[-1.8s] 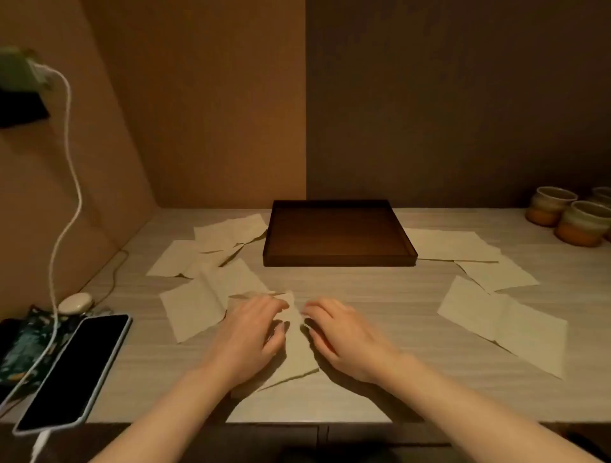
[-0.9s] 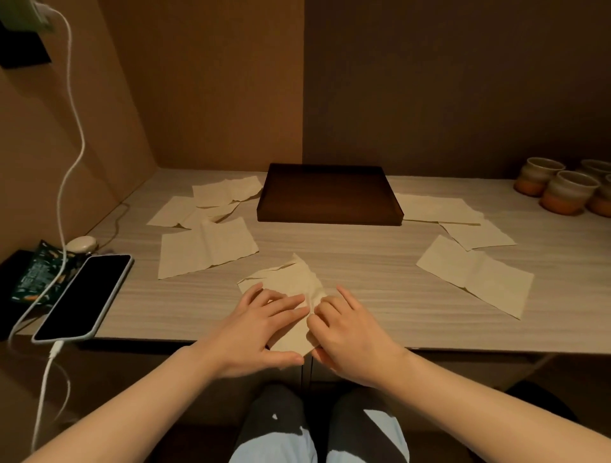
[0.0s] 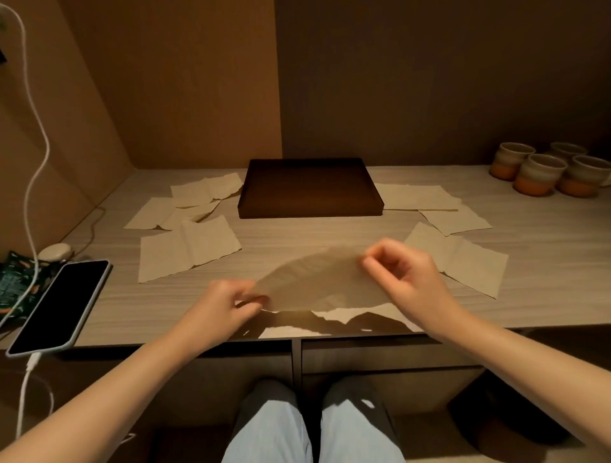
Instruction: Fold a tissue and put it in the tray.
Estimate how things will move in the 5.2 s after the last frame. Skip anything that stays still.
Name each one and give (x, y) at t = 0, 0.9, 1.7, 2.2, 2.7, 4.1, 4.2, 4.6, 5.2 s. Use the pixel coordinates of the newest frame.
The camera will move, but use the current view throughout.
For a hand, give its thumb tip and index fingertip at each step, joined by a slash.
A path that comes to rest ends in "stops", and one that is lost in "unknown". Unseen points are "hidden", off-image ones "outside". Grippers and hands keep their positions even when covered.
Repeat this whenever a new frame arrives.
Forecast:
beige paper tissue: (320, 280) (332, 295) (317, 310) (312, 316) (308, 287) (306, 288) (306, 290) (312, 309) (310, 305)
left hand: (267, 302)/(278, 301) (301, 311)/(299, 303) (282, 351)/(297, 301) (286, 332)/(286, 318) (280, 289)/(277, 289) (320, 332)/(316, 284) (317, 335)/(315, 286) (275, 352)/(296, 307) (270, 321)/(290, 298)
right hand: (359, 261)/(358, 268) (373, 276)/(382, 304) (374, 327)/(337, 298) (352, 336)/(339, 312) (340, 282)/(346, 300) (308, 317)/(310, 277) (315, 327)/(313, 282) (349, 339)/(331, 307) (348, 310)/(333, 297)

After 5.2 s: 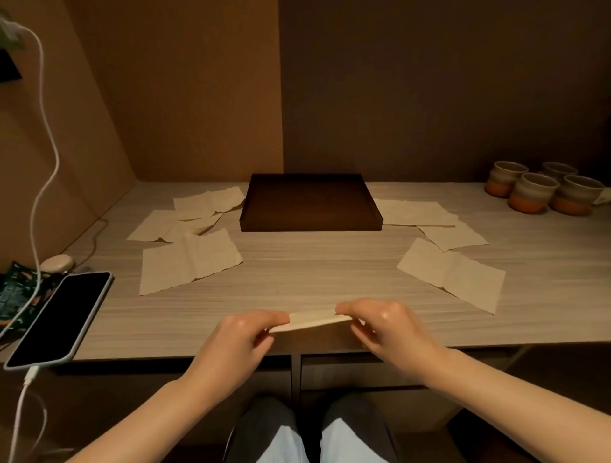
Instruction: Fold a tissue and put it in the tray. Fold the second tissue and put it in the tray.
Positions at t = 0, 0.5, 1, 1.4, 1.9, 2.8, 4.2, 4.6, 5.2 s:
beige paper tissue: (311, 320) (295, 208) (275, 173) (279, 193) (273, 185) stops
beige paper tissue: (191, 260) (191, 260) (191, 260) (191, 260) (191, 260) (191, 260) (189, 258) (196, 264) (273, 246)
left hand: (272, 335)/(292, 312) (269, 226)/(280, 209) (254, 176)/(263, 165) (275, 205)/(277, 202) (276, 197)/(267, 198) (263, 190)/(258, 193) (212, 277)/(211, 260) (220, 284)/(218, 284) (248, 246)/(257, 240)
right hand: (349, 325)/(334, 312) (324, 218)/(314, 206) (298, 183)/(289, 177) (289, 202)/(289, 200) (279, 197)/(285, 193) (277, 203)/(276, 192) (231, 251)/(227, 251) (234, 278)/(233, 275) (311, 207)/(304, 212)

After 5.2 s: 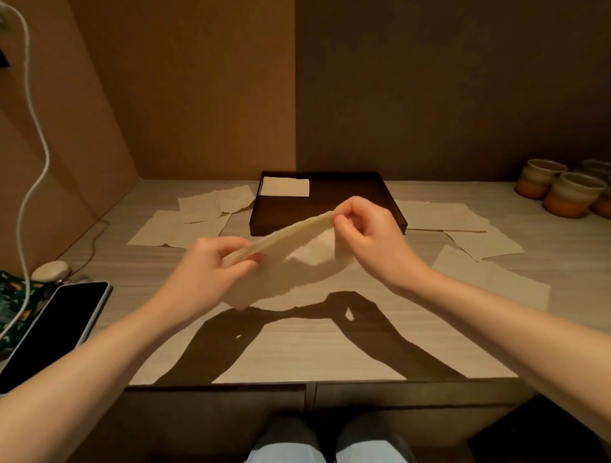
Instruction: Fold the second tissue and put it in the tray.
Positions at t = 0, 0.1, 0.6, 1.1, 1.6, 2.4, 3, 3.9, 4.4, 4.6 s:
beige paper tissue: (291, 260) (313, 266) (337, 325) (323, 307) (333, 340) (330, 354) (324, 324) stops
left hand: (262, 258)/(273, 253) (275, 257)/(283, 255) (292, 318)/(301, 286) (310, 353)/(318, 322) (303, 396)/(319, 338) (295, 387)/(299, 355) (283, 323)/(288, 331) (328, 363)/(326, 320) (331, 387)/(326, 337) (326, 385)/(327, 338)
right hand: (335, 214)/(327, 220) (359, 212)/(350, 219) (358, 268)/(362, 276) (351, 304)/(343, 293) (389, 362)/(363, 336) (374, 378)/(357, 339) (374, 319)/(368, 330) (357, 312)/(365, 330) (369, 317)/(371, 317) (339, 355)/(346, 321)

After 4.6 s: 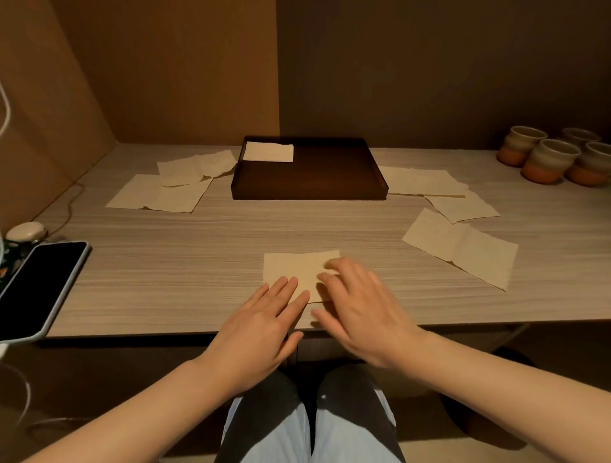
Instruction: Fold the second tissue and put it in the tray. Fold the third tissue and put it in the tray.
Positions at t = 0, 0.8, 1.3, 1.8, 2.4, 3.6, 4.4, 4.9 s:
beige paper tissue: (303, 277) (314, 312) (312, 250) (291, 139) (270, 149) stops
left hand: (302, 332)/(305, 292) (298, 346)/(313, 334) (283, 249)/(300, 238) (263, 133)/(271, 132) (242, 151)/(248, 156) (258, 163)/(260, 155) (359, 241)/(366, 225) (435, 262)/(443, 233)
right hand: (314, 304)/(323, 275) (349, 341)/(327, 310) (340, 243)/(328, 242) (311, 124)/(303, 126) (294, 155)/(288, 153) (293, 168)/(289, 156) (397, 247)/(391, 225) (455, 269)/(472, 244)

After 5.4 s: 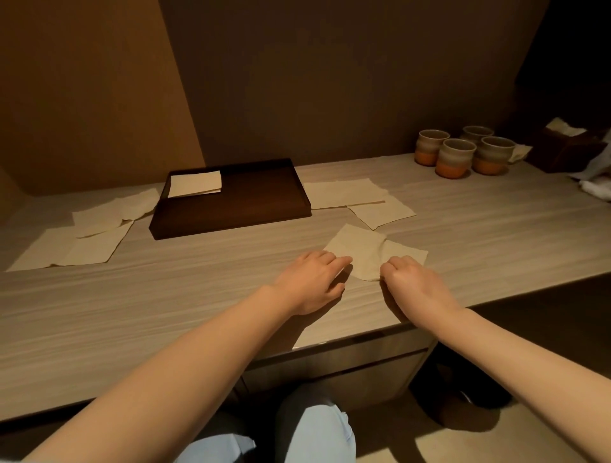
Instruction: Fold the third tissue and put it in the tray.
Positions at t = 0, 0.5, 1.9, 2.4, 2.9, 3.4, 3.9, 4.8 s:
beige paper tissue: (376, 255) (343, 267) (236, 308) (238, 330) (238, 343) (234, 325) (233, 311) (234, 312)
left hand: (346, 279)/(352, 253) (329, 288)/(333, 267) (191, 336)/(207, 304) (166, 364)/(209, 331) (190, 382)/(206, 346) (188, 339)/(196, 319) (196, 322)/(182, 297) (235, 372)/(232, 329)
right hand: (408, 298)/(397, 292) (361, 281)/(361, 280) (263, 282)/(265, 293) (290, 334)/(253, 312) (286, 356)/(262, 329) (263, 326)/(260, 318) (256, 301)/(271, 313) (265, 302)/(278, 314)

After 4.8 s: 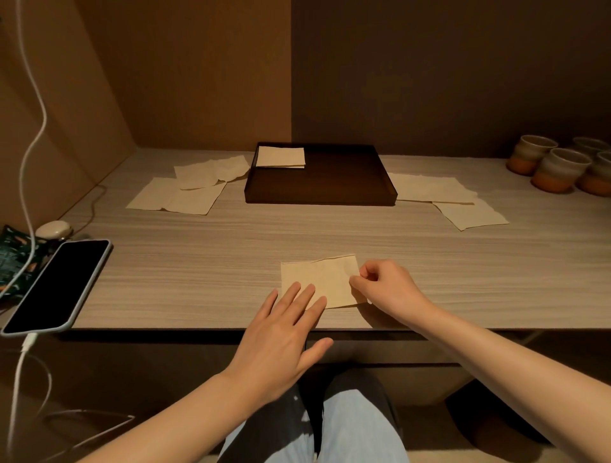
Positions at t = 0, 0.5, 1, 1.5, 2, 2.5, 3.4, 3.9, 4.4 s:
beige paper tissue: (322, 282) (323, 284) (324, 298) (318, 269) (302, 153) (285, 131) (281, 144) (282, 150) (285, 149)
left hand: (332, 335)/(324, 297) (330, 343)/(329, 294) (291, 344)/(307, 312) (289, 284)/(295, 278) (278, 141)/(281, 140) (265, 136)/(274, 134) (263, 155)/(261, 159) (263, 161)/(261, 161) (266, 161)/(264, 159)
right hand: (354, 279)/(364, 292) (339, 325)/(335, 287) (351, 331)/(344, 304) (350, 270)/(349, 270) (321, 142)/(315, 143) (303, 140)/(299, 144) (296, 159)/(293, 142) (296, 163)/(295, 161) (307, 157)/(306, 143)

